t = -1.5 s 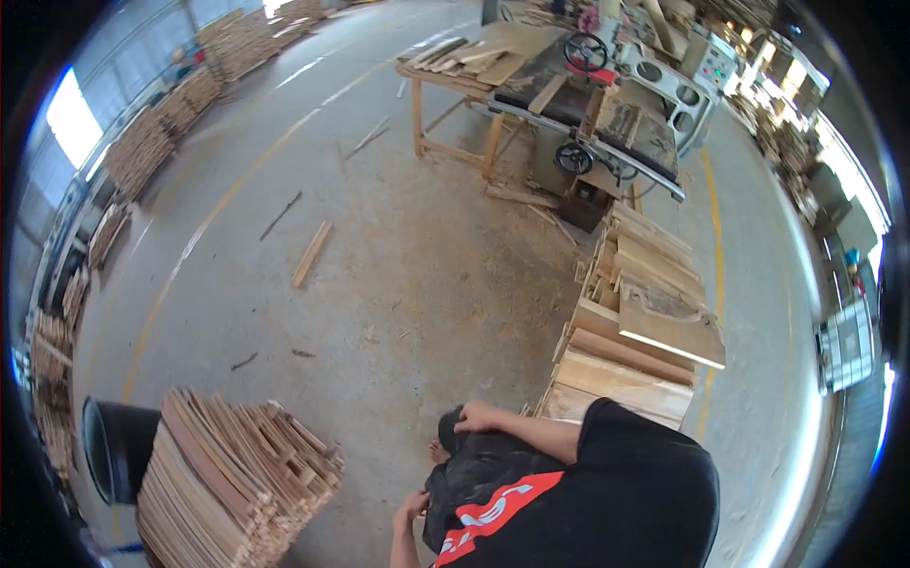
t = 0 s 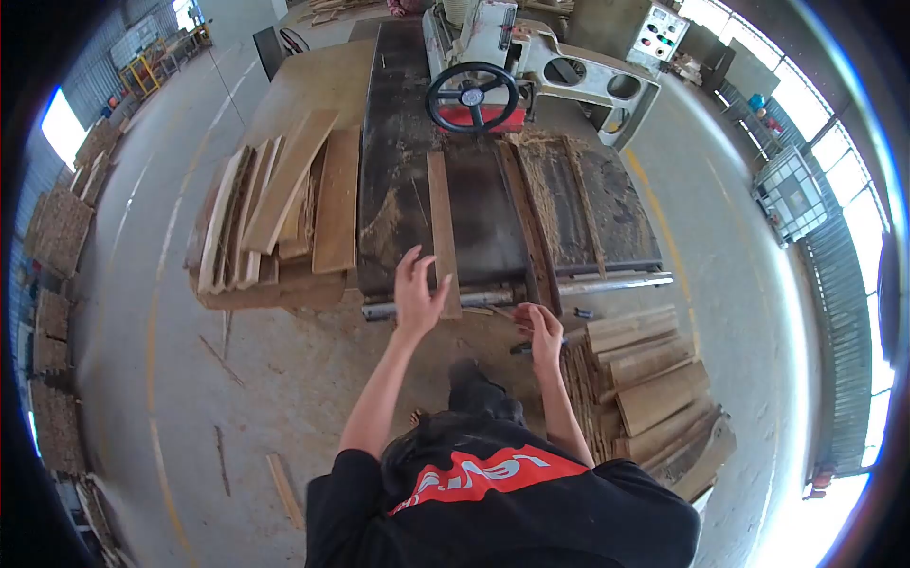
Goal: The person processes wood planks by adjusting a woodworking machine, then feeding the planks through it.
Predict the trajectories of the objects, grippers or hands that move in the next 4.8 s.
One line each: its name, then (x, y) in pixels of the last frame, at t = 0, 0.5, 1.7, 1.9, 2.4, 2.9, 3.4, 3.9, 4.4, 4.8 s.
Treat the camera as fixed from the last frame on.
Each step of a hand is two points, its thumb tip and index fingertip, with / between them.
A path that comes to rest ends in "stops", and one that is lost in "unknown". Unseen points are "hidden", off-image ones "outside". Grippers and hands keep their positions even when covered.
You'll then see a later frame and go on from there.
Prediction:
long narrow pale wooden plank: (442, 231) (438, 224) (381, 194) (398, 207) (465, 204) (505, 195) (528, 203) (538, 181) stops
black three-spoke handwheel: (472, 98) (472, 98) (474, 96) (472, 99) (472, 98) (472, 99) (471, 99) (472, 99) (474, 99) (442, 131)
left hand: (446, 277)/(432, 256) (442, 237)/(429, 218) (390, 219)/(372, 199) (395, 236)/(386, 215) (454, 224)/(450, 220) (521, 240)/(508, 233) (541, 230)/(523, 206) (553, 224)/(538, 198) (454, 60)/(443, 76) (420, 151)/(438, 162)
right hand: (535, 306)/(521, 306) (557, 180)/(537, 178) (487, 51)/(476, 63) (481, 50)/(474, 67) (478, 49)/(476, 64) (477, 51)/(475, 63) (477, 51)/(474, 64) (478, 47)/(473, 65) (478, 49)/(472, 66) (430, 134)/(437, 136)

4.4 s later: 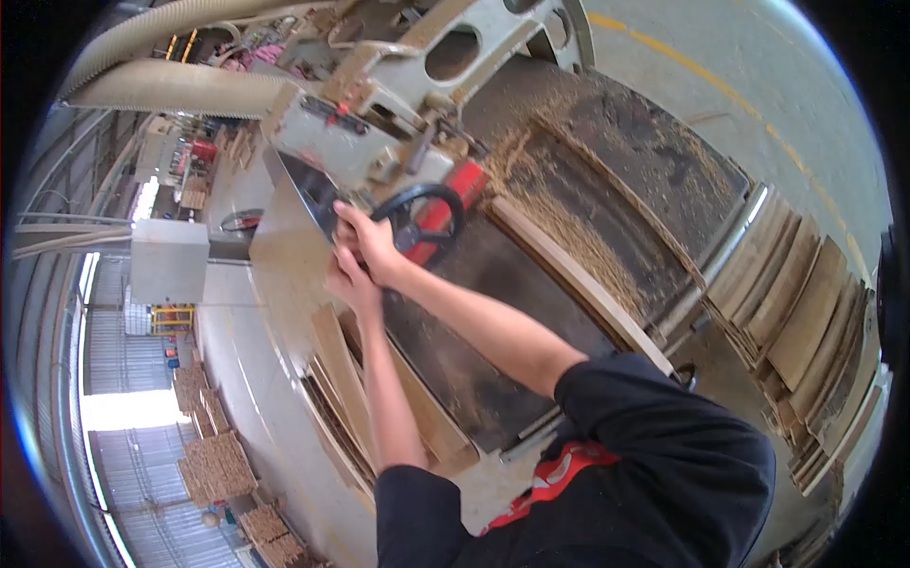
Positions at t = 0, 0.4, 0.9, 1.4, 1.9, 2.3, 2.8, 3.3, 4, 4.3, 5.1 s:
black three-spoke handwheel: (407, 233) (417, 242) (436, 220) (414, 238) (398, 242) (426, 226) (411, 237) (410, 229) (416, 232) (419, 233) (414, 226)
left hand: (338, 247)/(354, 251) (423, 299)/(449, 288) (397, 232)/(374, 211) (387, 266)/(401, 256) (450, 229)/(470, 219) (437, 295)/(405, 286) (402, 261)/(413, 248) (447, 218)/(493, 208) (372, 239)/(358, 251) (407, 258)/(414, 247) (446, 214)/(495, 219)
right hand: (339, 202)/(359, 232) (414, 287)/(421, 276) (455, 256)/(445, 247) (414, 278)/(400, 217) (334, 233)/(347, 252) (465, 231)/(466, 227) (420, 280)/(401, 241) (336, 228)/(344, 248) (458, 256)/(459, 241) (427, 267)/(406, 223) (342, 259)/(359, 264)

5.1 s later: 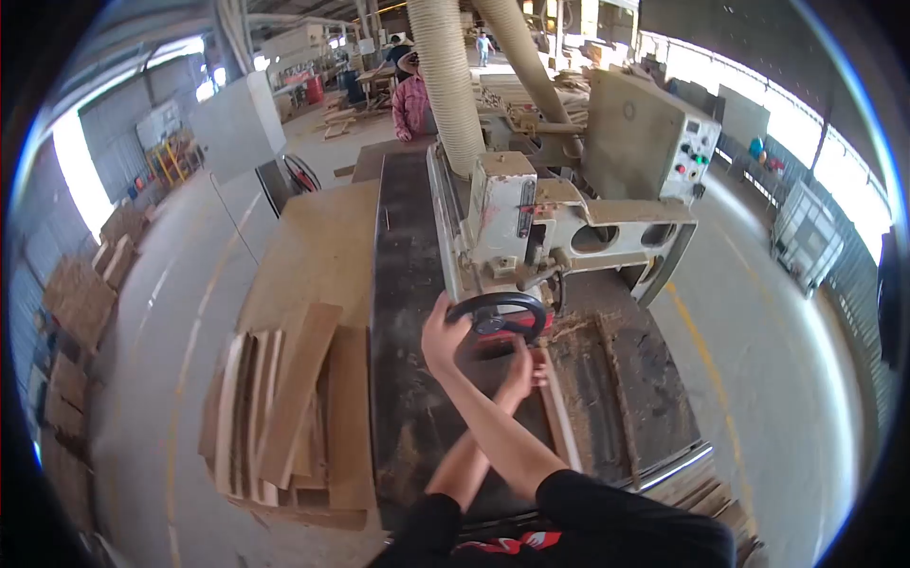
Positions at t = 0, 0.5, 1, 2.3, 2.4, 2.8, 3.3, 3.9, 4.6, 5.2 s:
left hand: (510, 332)/(538, 361) (514, 332)/(506, 299) (465, 307)/(451, 315) (475, 362)/(460, 361) (514, 308)/(481, 284) (504, 307)/(466, 302) (475, 349)/(450, 347) (447, 331)/(450, 328) (507, 313)/(508, 270) (489, 360)/(499, 369)
right hand: (438, 295)/(437, 310) (464, 359)/(466, 356) (505, 364)/(507, 344) (459, 361)/(463, 355) (455, 360)/(462, 356) (459, 368)/(469, 361) (502, 357)/(511, 334) (523, 287)/(520, 289) (481, 368)/(481, 351) (456, 317)/(464, 293)

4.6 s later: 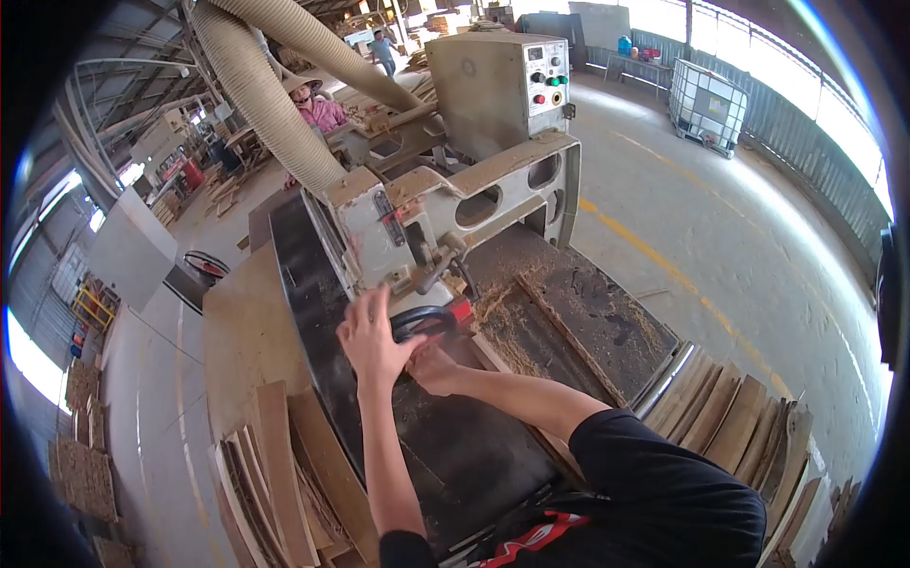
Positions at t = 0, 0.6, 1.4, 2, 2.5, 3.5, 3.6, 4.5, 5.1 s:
long narrow pale wooden plank: (500, 368) (500, 368) (500, 368) (500, 368) (500, 368) (555, 394) (554, 399) (545, 395) (517, 403)
short wooden stick: hidden hidden hidden hidden hidden hidden hidden (511, 454) (494, 442)
left hand: (408, 329)/(385, 291) (427, 371)/(441, 374) (432, 330)/(405, 307) (454, 365)/(463, 382) (428, 392)/(411, 396) (555, 447)/(550, 434) (551, 452)/(553, 441) (501, 437)/(496, 431) (467, 452)/(468, 450)
right hand: (425, 380)/(418, 365) (358, 358)/(361, 329) (408, 388)/(403, 366) (346, 360)/(377, 332) (413, 407)/(405, 392) (591, 446)/(597, 437) (592, 450)/(598, 440) (573, 450)/(581, 438) (563, 463)/(567, 446)

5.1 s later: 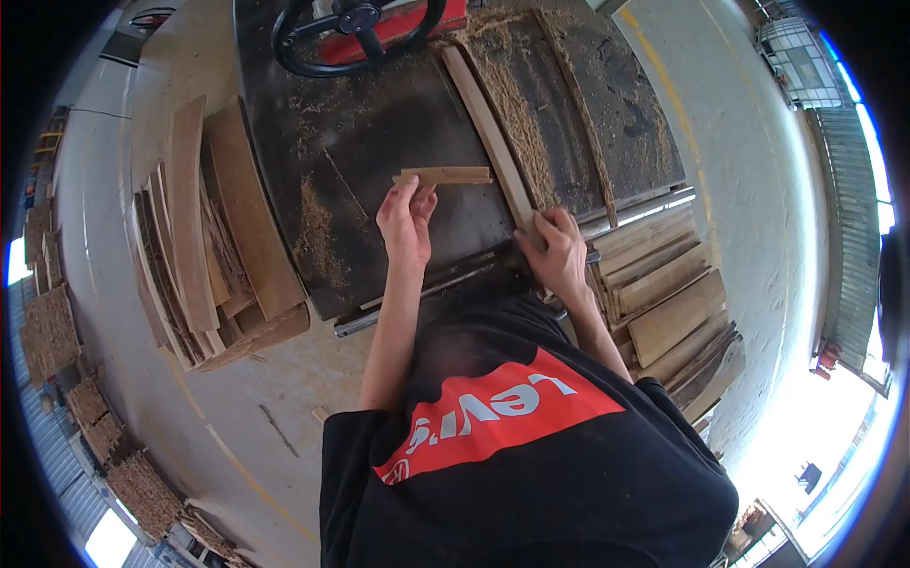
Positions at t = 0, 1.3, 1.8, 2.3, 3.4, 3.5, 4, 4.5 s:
short wooden stick: (445, 175) (303, 85) (293, 139) (301, 84) (310, 73) (306, 78) (300, 82) (321, 107)
left hand: (407, 179)/(409, 177) (276, 86)/(288, 83) (289, 140)/(286, 143) (228, 49)/(235, 48) outside outside outside outside
right hand: (525, 233)/(536, 213) (304, 80)/(292, 97) (305, 141)/(312, 137) (298, 79)/(286, 104) (291, 44)/(290, 62) (294, 50)/(293, 67) (282, 66)/(279, 92) (313, 84)/(307, 111)

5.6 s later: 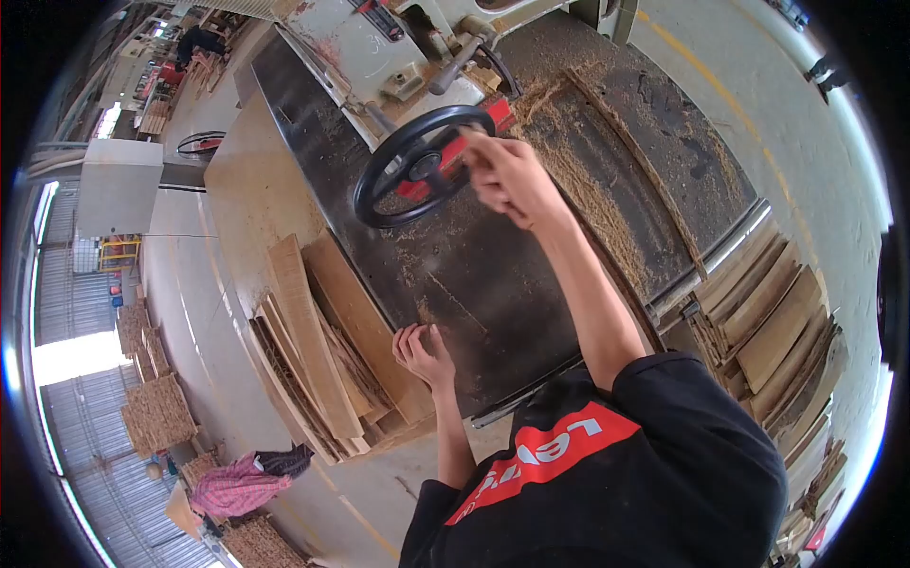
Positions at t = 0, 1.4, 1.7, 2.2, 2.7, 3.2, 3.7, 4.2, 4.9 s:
short wooden stick: (491, 163) (426, 248) (452, 169) (495, 158) (503, 163) (495, 191) (469, 216) (433, 243) (471, 215)
right hand: (470, 132)/(472, 165) (405, 229)/(416, 258) (428, 143)/(431, 184) (480, 130)/(478, 165) (494, 142)/(499, 172) (484, 163)/(486, 190) (454, 196)/(460, 224) (414, 226)/(428, 251) (454, 193)/(464, 218)

